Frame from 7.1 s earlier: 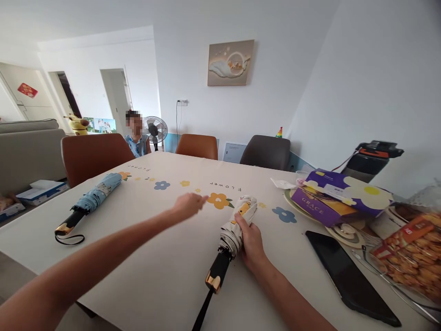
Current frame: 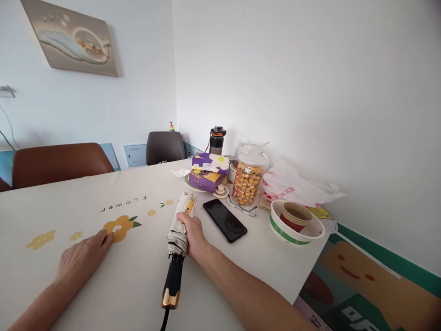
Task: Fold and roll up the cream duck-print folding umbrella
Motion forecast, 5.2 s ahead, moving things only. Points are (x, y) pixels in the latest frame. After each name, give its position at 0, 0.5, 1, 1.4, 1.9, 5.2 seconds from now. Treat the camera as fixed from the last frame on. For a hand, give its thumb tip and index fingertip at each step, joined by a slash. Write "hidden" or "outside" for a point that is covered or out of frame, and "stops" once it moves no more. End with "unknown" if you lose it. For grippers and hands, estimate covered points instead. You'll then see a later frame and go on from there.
left hand: (112, 234)/(102, 250) (113, 233)/(101, 250) (113, 233)/(101, 250) (112, 234)/(100, 249) (111, 235)/(100, 250) (114, 235)/(119, 230)

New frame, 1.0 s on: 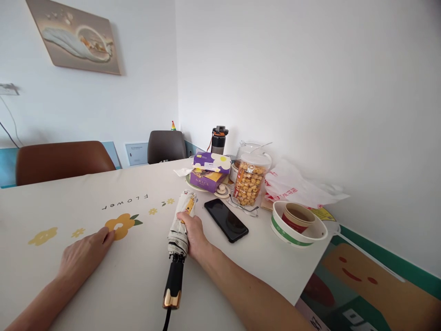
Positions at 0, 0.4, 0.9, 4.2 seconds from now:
left hand: (115, 231)/(103, 247) (114, 232)/(102, 247) (113, 233)/(102, 247) (116, 233)/(121, 228)

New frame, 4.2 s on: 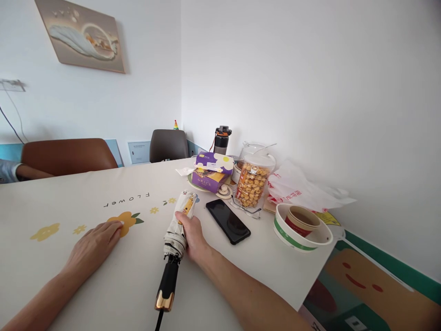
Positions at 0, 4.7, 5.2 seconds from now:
left hand: (117, 230)/(122, 226) outside unknown

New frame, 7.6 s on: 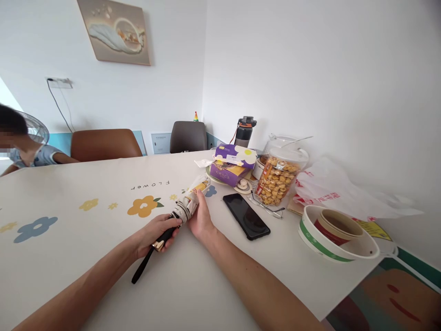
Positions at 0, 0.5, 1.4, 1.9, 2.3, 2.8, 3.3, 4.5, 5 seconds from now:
cream duck-print folding umbrella: (185, 208) (186, 211) (180, 201) (180, 203) (177, 202) (169, 195) stops
left hand: (183, 220)/(175, 230) (177, 232)/(170, 229) (180, 215)/(171, 224) (180, 216)/(171, 222) (179, 212)/(171, 223) (170, 204)/(166, 212) stops

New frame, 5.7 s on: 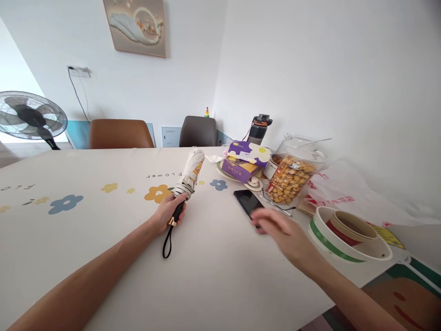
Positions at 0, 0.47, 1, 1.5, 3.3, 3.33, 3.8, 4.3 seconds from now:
right hand: (262, 217)/(256, 221) (234, 194)/(230, 193) (247, 200)/(234, 194) (243, 199)/(239, 199) unknown

